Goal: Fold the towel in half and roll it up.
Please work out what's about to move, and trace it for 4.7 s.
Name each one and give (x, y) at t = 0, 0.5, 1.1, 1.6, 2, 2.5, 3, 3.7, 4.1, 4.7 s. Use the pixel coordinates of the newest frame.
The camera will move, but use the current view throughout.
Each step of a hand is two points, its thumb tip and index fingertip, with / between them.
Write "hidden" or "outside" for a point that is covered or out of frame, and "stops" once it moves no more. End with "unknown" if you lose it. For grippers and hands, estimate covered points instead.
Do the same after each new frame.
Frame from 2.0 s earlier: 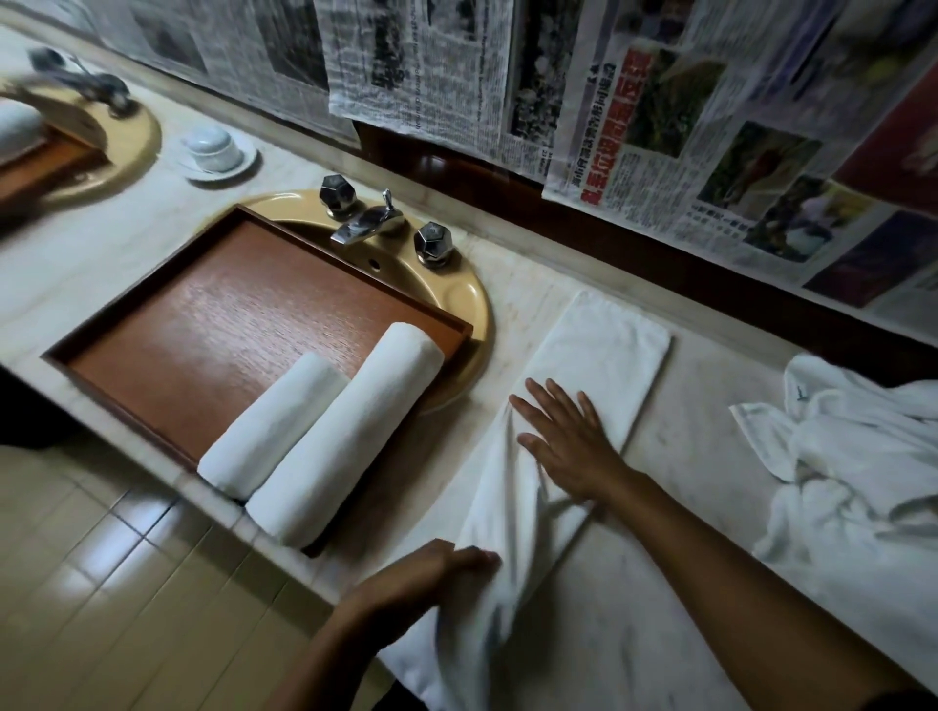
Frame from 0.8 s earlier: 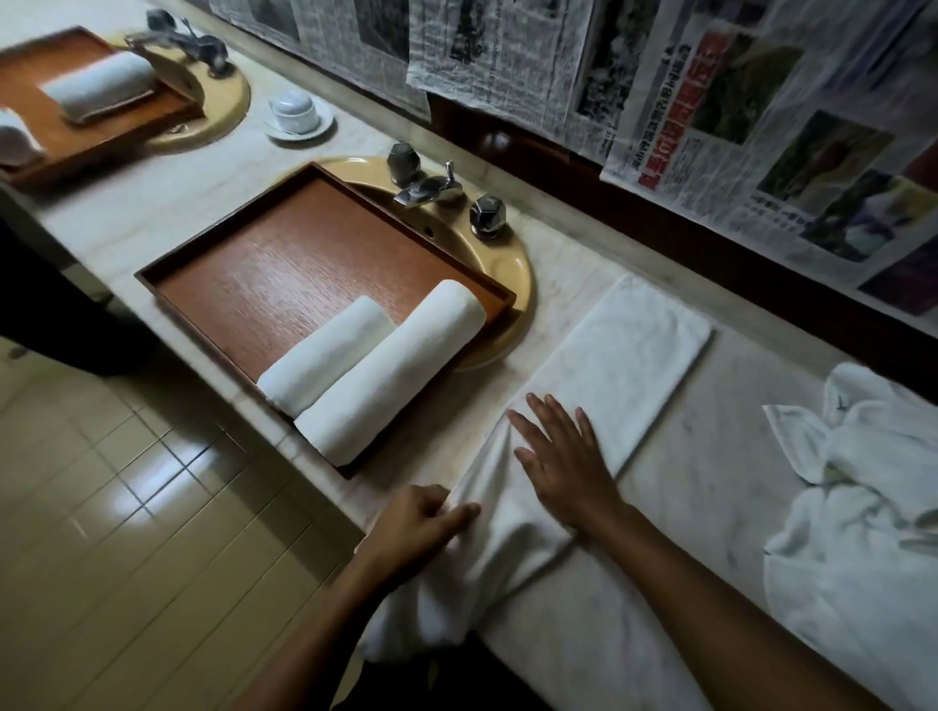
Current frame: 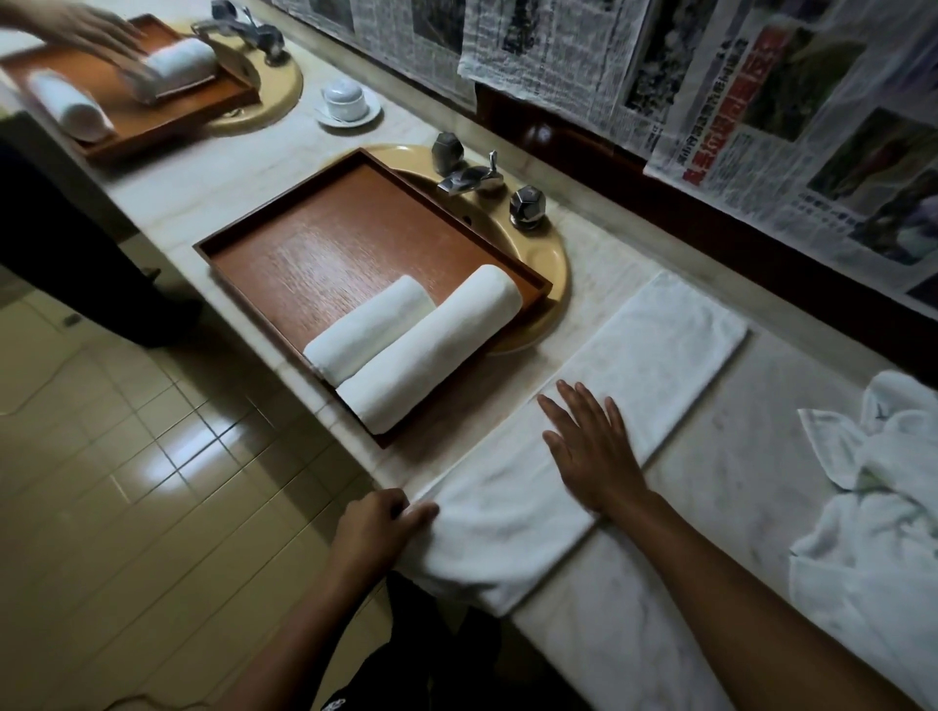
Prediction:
white hand towel: (575, 440) (562, 444) (563, 433) (574, 429) (591, 427) (587, 424) (586, 424) (586, 422) (605, 409) (599, 406)
left hand: (432, 501)/(397, 530) (381, 552)/(355, 569) (370, 535)/(380, 522) (545, 495)/(558, 456) (557, 486)/(577, 437) (556, 486)/(574, 437) (560, 503)/(582, 455) (565, 504)/(586, 451) (545, 525)/(569, 471) (544, 526)/(569, 471)
right hand: (553, 434)/(547, 399) (508, 475)/(512, 430) (510, 479)/(521, 441) (601, 406)/(611, 374) (618, 343)/(634, 315) (584, 384)/(596, 353) (611, 358)/(619, 327) (583, 400)/(590, 364) (563, 420)/(558, 382) (631, 350)/(647, 322)

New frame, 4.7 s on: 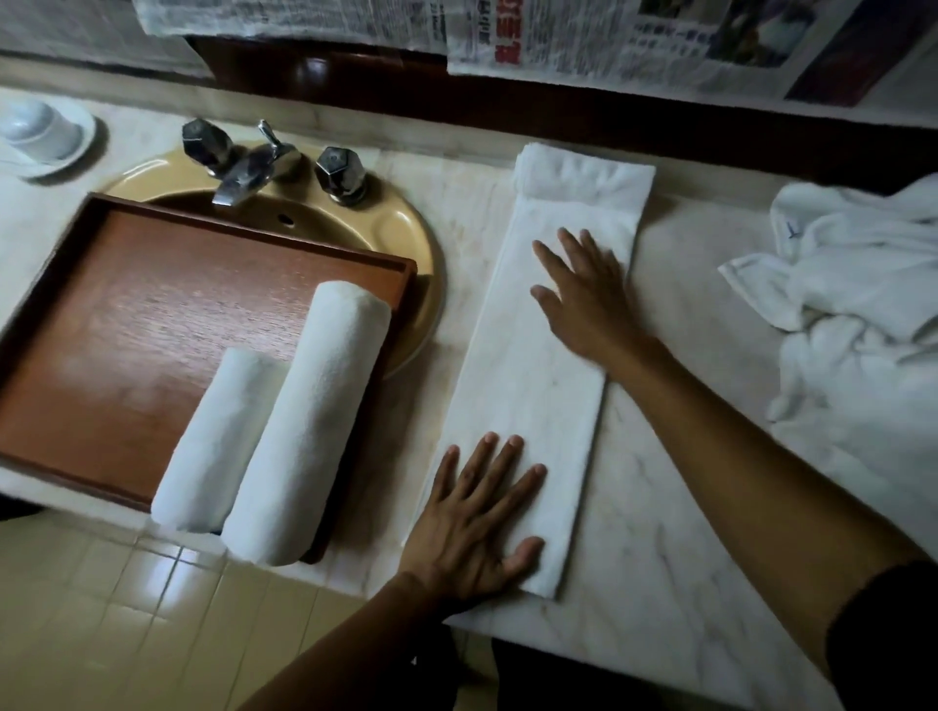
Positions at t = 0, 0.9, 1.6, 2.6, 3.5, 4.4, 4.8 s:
white hand towel: (533, 374) (521, 405) (525, 424) (528, 437) stops
left hand: (535, 538)/(534, 465) (436, 583)/(452, 524) (391, 602)/(430, 590) (416, 587)/(417, 585) (399, 625)/(425, 615) (416, 578)/(420, 580) (428, 628)/(457, 580)
right hand: (539, 289)/(542, 248) (499, 609)/(519, 552) (538, 653)/(523, 617) (554, 619)/(555, 613) (543, 658)/(510, 617) (570, 624)/(534, 600) (536, 650)/(513, 609)

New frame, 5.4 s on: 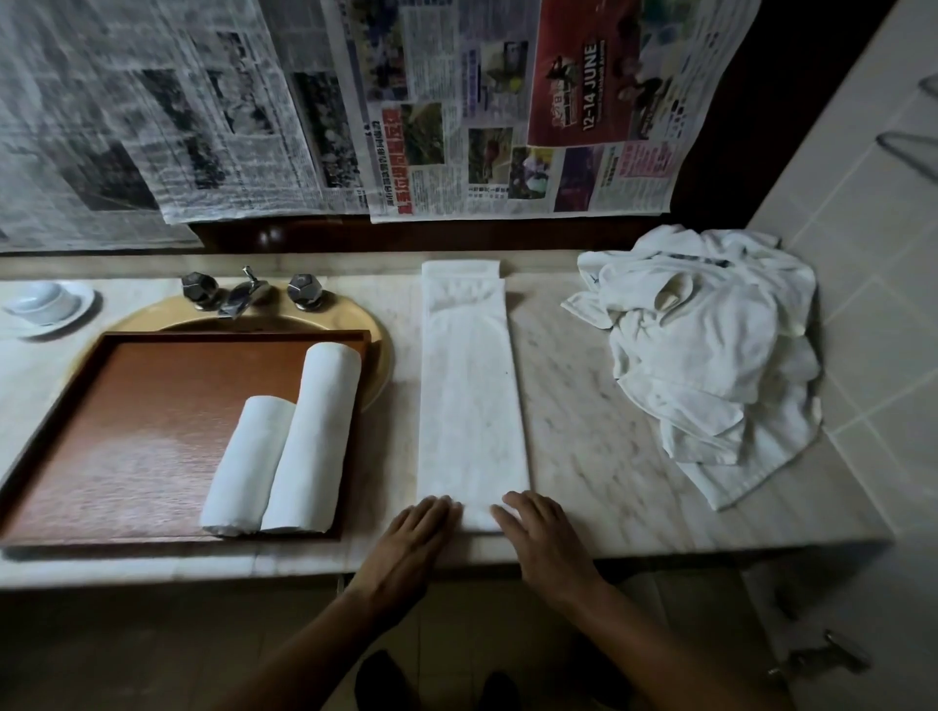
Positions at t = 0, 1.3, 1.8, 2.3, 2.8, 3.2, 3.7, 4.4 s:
left hand: (413, 594)/(457, 509) (430, 514)/(428, 513) (426, 563)/(450, 493) (422, 592)/(447, 524) (432, 527)/(433, 522) (435, 510)/(433, 512) (460, 553)/(468, 504) (431, 566)/(443, 537)
right hand: (527, 536)/(502, 513) (525, 554)/(499, 520) (525, 549)/(498, 501) (549, 553)/(508, 522) (527, 529)/(518, 524) (519, 548)/(492, 522) (512, 553)/(489, 507) (518, 541)/(505, 521)

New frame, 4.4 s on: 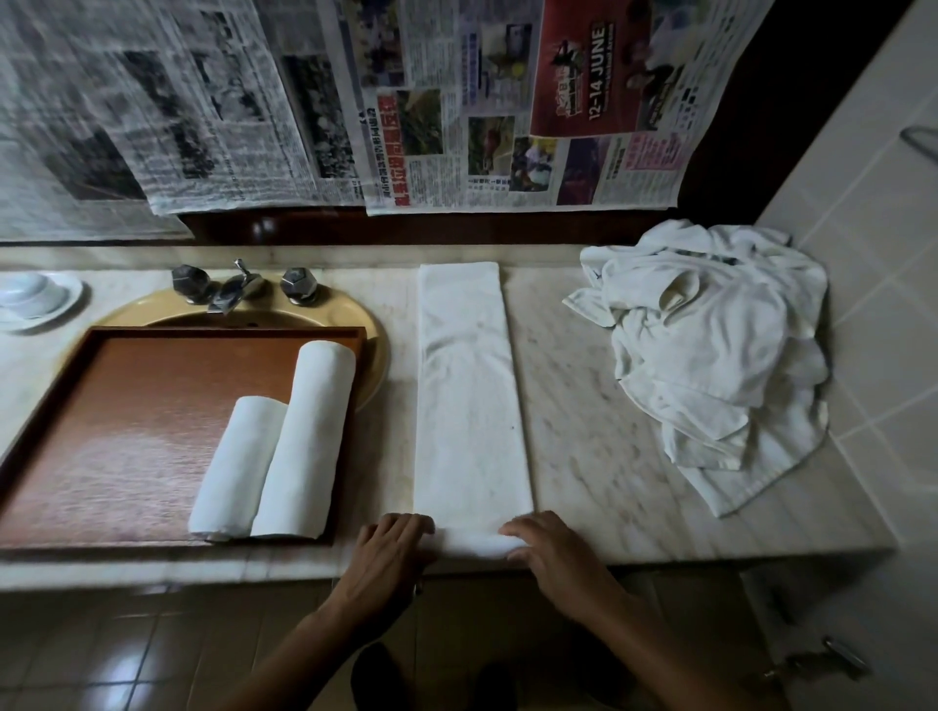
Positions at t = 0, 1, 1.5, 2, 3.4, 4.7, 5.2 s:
left hand: (425, 573)/(437, 544) (451, 533)/(443, 503) (439, 539)/(443, 492) (432, 578)/(439, 534) (448, 533)/(446, 488) (439, 517)/(422, 502) (448, 537)/(445, 484)
right hand: (514, 548)/(501, 527) (515, 562)/(488, 520) (522, 555)/(491, 496) (517, 570)/(516, 537) (518, 544)/(482, 496) (512, 538)/(487, 510) (509, 533)/(486, 484)

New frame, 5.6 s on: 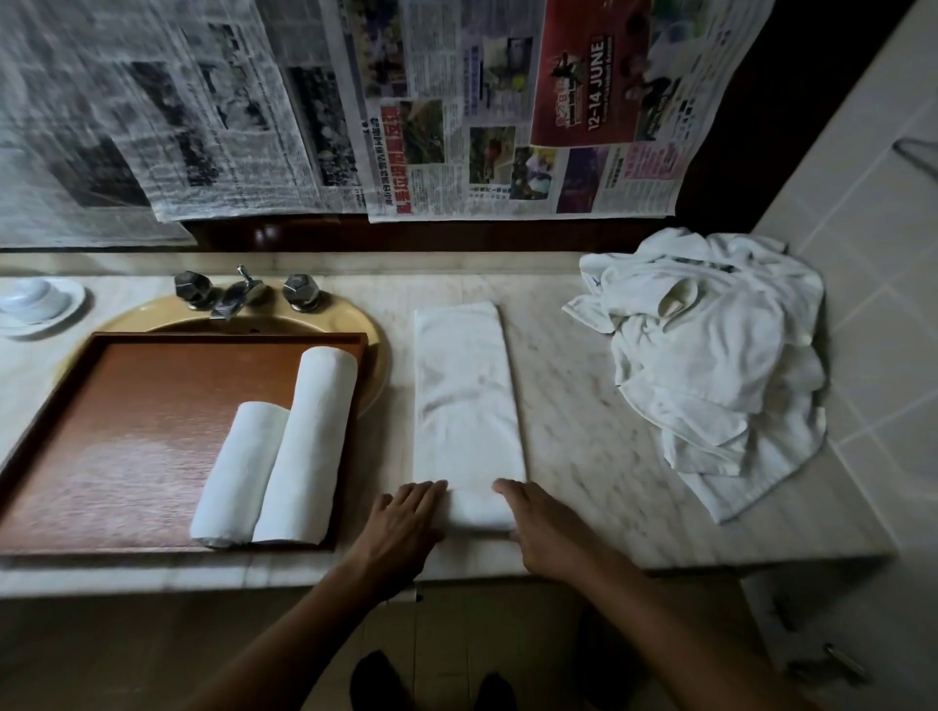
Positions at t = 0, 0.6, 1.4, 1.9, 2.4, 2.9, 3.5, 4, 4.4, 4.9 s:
white hand towel: (466, 425) (469, 446) (468, 436) (467, 431) (473, 462) (470, 464) (470, 462) (465, 454) (472, 468) (477, 486)
left hand: (440, 537)/(439, 486) (445, 555)/(435, 515) (444, 510)/(423, 475) (463, 525)/(452, 471) (478, 543)/(456, 511) (479, 548)/(454, 519) (474, 543)/(449, 518) (473, 538)/(450, 514) (472, 557)/(453, 516) (448, 556)/(435, 542)
right hand: (520, 529)/(494, 480) (514, 552)/(513, 514) (519, 541)/(486, 503) (511, 538)/(488, 478) (497, 545)/(486, 497) (430, 451)/(419, 415) (463, 388)/(475, 371) (500, 448)/(496, 436) (529, 571)/(498, 522) (527, 578)/(518, 542)

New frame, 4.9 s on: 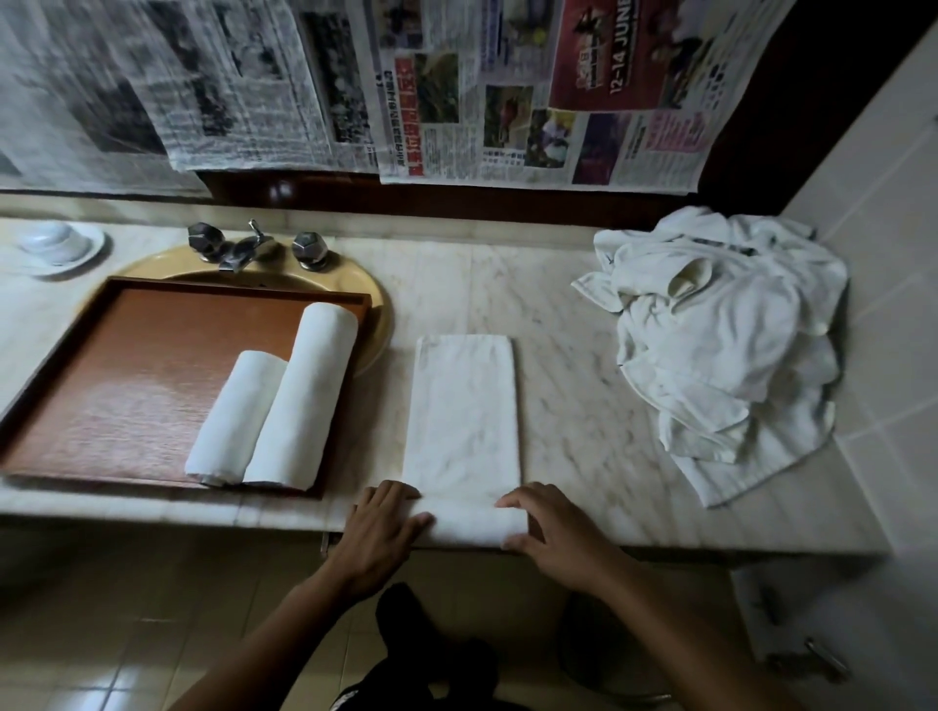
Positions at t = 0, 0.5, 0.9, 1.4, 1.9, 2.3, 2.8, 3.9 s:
white hand towel: (465, 449) (464, 437) (464, 427) (465, 446) (466, 450) (465, 444) (467, 435) (466, 443)
left hand: (429, 512)/(419, 499) (437, 482)/(419, 485) (457, 500)/(446, 459) (456, 512)/(443, 468) (454, 487)/(441, 488) (437, 462)/(437, 469) (455, 508)/(452, 450) (447, 454)/(434, 442)
right hand: (505, 540)/(500, 506) (493, 520)/(478, 485) (494, 527)/(480, 472) (492, 542)/(479, 481) (480, 530)/(476, 487) (486, 533)/(474, 476) (493, 505)/(478, 458) (495, 532)/(481, 462)

